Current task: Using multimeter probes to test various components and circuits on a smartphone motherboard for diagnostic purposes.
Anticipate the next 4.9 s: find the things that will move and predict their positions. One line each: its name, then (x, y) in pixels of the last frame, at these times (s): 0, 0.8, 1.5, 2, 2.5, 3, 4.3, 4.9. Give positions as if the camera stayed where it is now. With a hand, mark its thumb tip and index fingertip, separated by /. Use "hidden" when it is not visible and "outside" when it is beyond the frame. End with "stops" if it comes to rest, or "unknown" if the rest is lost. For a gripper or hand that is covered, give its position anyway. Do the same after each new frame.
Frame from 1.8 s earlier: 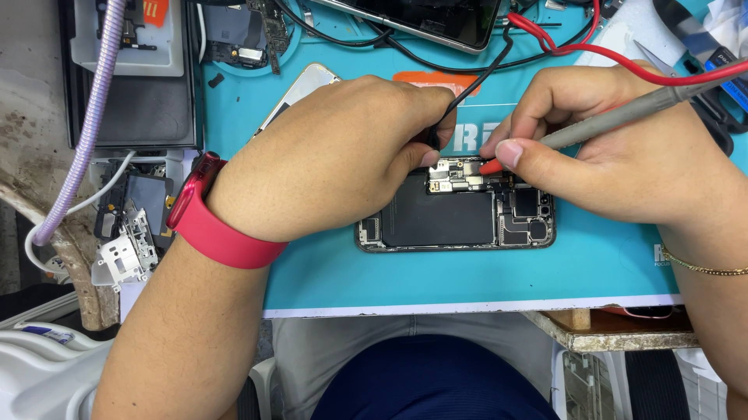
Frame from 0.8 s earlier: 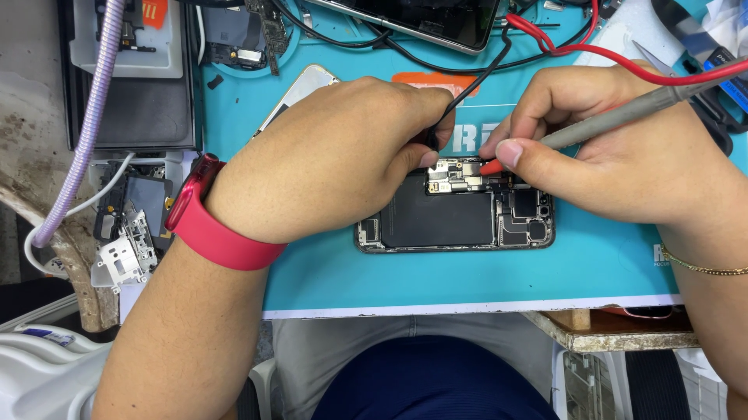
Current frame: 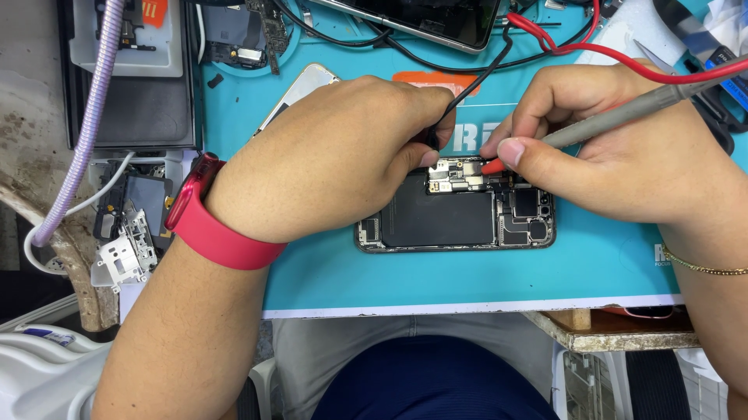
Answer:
grey multimeter probe with red tip and lead: (608, 120) (610, 120) (610, 119) (611, 119) (611, 118) (613, 119) (632, 85) (622, 98)
multimeter probe with black lead: (430, 136) (431, 136) (431, 135) (431, 136) (431, 136) (431, 136) (510, 123) (408, 117)
left hand: (425, 148)/(426, 156) (425, 149)/(426, 154) (426, 150)/(424, 155) (426, 150)/(424, 155) (424, 150)/(423, 155) (426, 150)/(424, 155) (449, 120)/(452, 139) (406, 131)/(397, 124)
right hand: (499, 147)/(518, 155) (500, 147)/(522, 155) (502, 145)/(525, 155) (501, 148)/(524, 154) (504, 146)/(525, 154) (504, 145)/(525, 155) (523, 108)/(540, 117) (532, 90)/(512, 122)

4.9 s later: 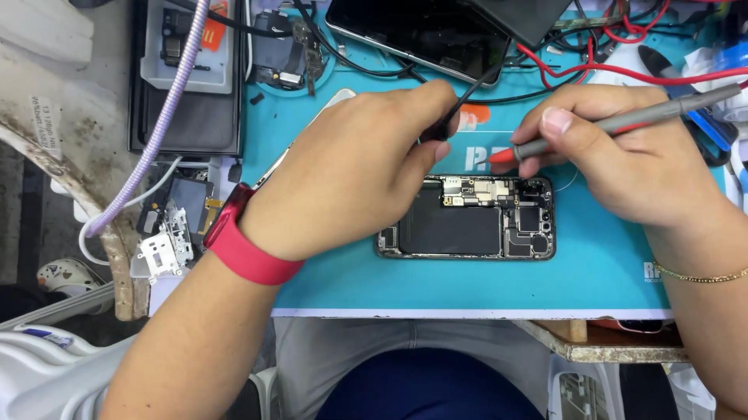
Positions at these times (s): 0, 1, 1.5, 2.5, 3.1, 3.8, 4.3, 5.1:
grey multimeter probe with red tip and lead: (615, 125) (593, 144) (600, 146) (590, 157) stops
multimeter probe with black lead: (437, 131) (454, 167) stops
left hand: (434, 143)/(428, 136) (449, 178)/(450, 179) (450, 177)/(450, 175) (452, 179)/(443, 177) stops
right hand: (540, 115)/(521, 141) (510, 165)/(527, 170) (511, 173)/(525, 179) (509, 184)/(510, 178) (506, 191)/(510, 181) (502, 193)/(504, 183) (502, 194)/(503, 182) (505, 190)/(507, 178)

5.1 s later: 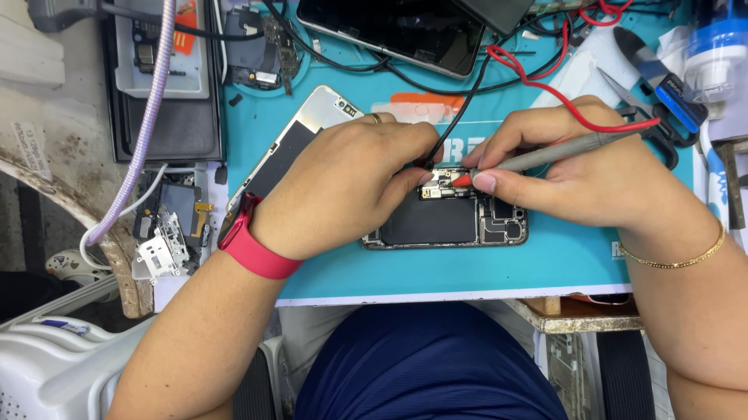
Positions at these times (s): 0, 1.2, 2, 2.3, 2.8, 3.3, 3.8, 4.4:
grey multimeter probe with red tip and lead: (552, 154) (550, 154) (557, 149) stops
right hand: (476, 183)/(478, 170) (477, 182)/(478, 170) (479, 175)/(485, 169) (484, 166)/(496, 167) (481, 173)/(486, 168) stops

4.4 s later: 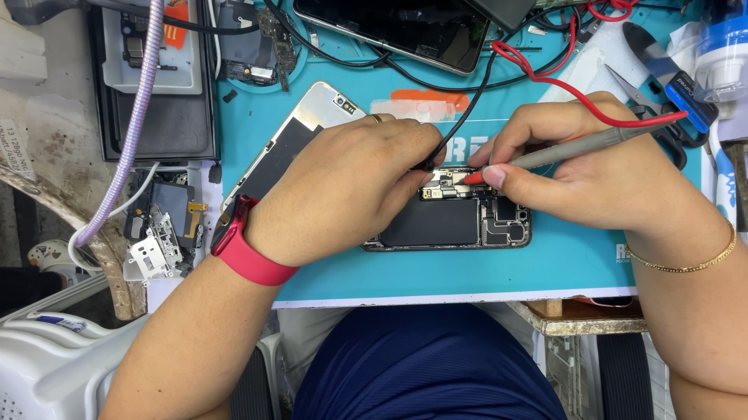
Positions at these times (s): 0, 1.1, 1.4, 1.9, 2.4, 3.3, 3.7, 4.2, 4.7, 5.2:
right hand: (485, 173)/(492, 170) (484, 162)/(496, 158) (484, 163)/(495, 159) (483, 163)/(497, 159) (484, 161)/(498, 157) stops

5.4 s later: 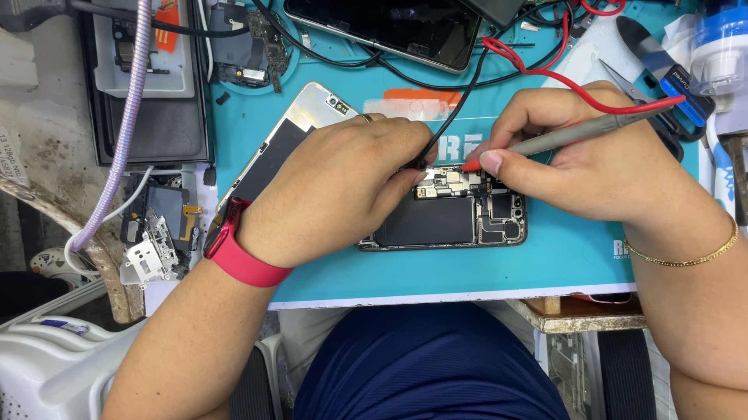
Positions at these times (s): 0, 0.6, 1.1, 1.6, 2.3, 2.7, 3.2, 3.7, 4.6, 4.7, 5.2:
grey multimeter probe with red tip and lead: (567, 134) (567, 133) (570, 133) (571, 133) (572, 133) (572, 133) (572, 132) (574, 132) (576, 130) (576, 130) (582, 127)

